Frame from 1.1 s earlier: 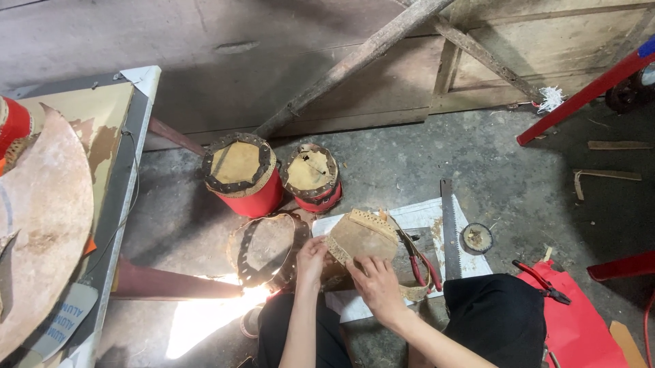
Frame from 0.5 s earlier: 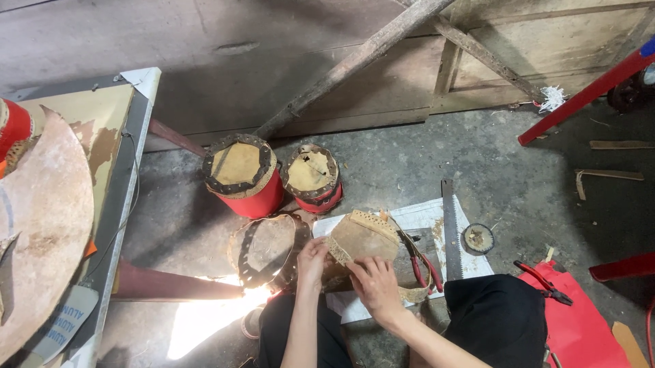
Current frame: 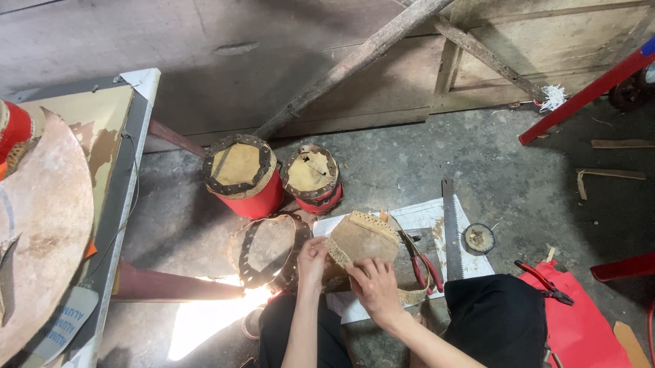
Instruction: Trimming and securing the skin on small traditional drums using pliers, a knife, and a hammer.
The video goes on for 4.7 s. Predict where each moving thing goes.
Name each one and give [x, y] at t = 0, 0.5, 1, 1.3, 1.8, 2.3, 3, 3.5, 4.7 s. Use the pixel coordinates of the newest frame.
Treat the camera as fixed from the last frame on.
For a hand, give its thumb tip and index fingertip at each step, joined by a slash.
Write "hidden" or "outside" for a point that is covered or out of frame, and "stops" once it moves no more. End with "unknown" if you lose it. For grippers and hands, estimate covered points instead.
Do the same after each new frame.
tan studded leather strip: [342, 257] [343, 258] [343, 257] [343, 258] [345, 261] [345, 263] [427, 274] [402, 288] [560, 279]
left hand: [325, 250]/[324, 239] [326, 250]/[322, 241] [339, 262]/[330, 240] [338, 260]/[331, 240] [338, 261]/[331, 239] [339, 259]/[329, 238] [338, 263]/[341, 253] [384, 282]/[390, 273] [315, 299]/[318, 282]
right hand: [352, 278]/[348, 264] [352, 278]/[349, 267] [352, 278]/[350, 267] [351, 278]/[355, 265] [357, 285]/[356, 275] [358, 284]/[355, 273] [447, 295]/[440, 280] [408, 312]/[397, 305] [545, 318]/[564, 295]

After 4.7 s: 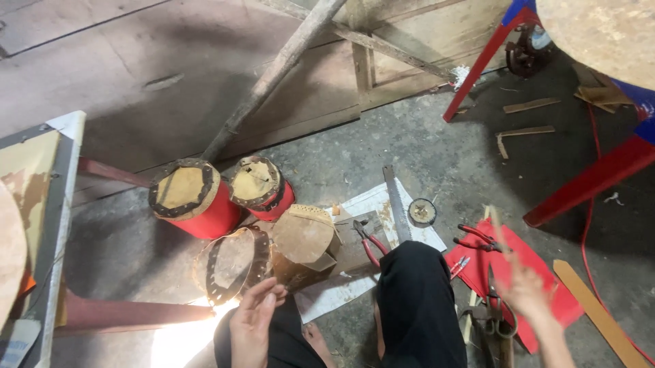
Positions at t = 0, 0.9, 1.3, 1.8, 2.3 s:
tan studded leather strip: [501, 237] [458, 252] stops
left hand: [272, 298]/[274, 282] [276, 242]/[285, 244] [273, 237]/[283, 236] [290, 240]/[285, 224] [285, 238]/[285, 225]
right hand: [500, 277]/[512, 252] [336, 281]/[339, 225] [334, 276]/[333, 227] [350, 252]/[339, 209] [339, 247]/[335, 216]

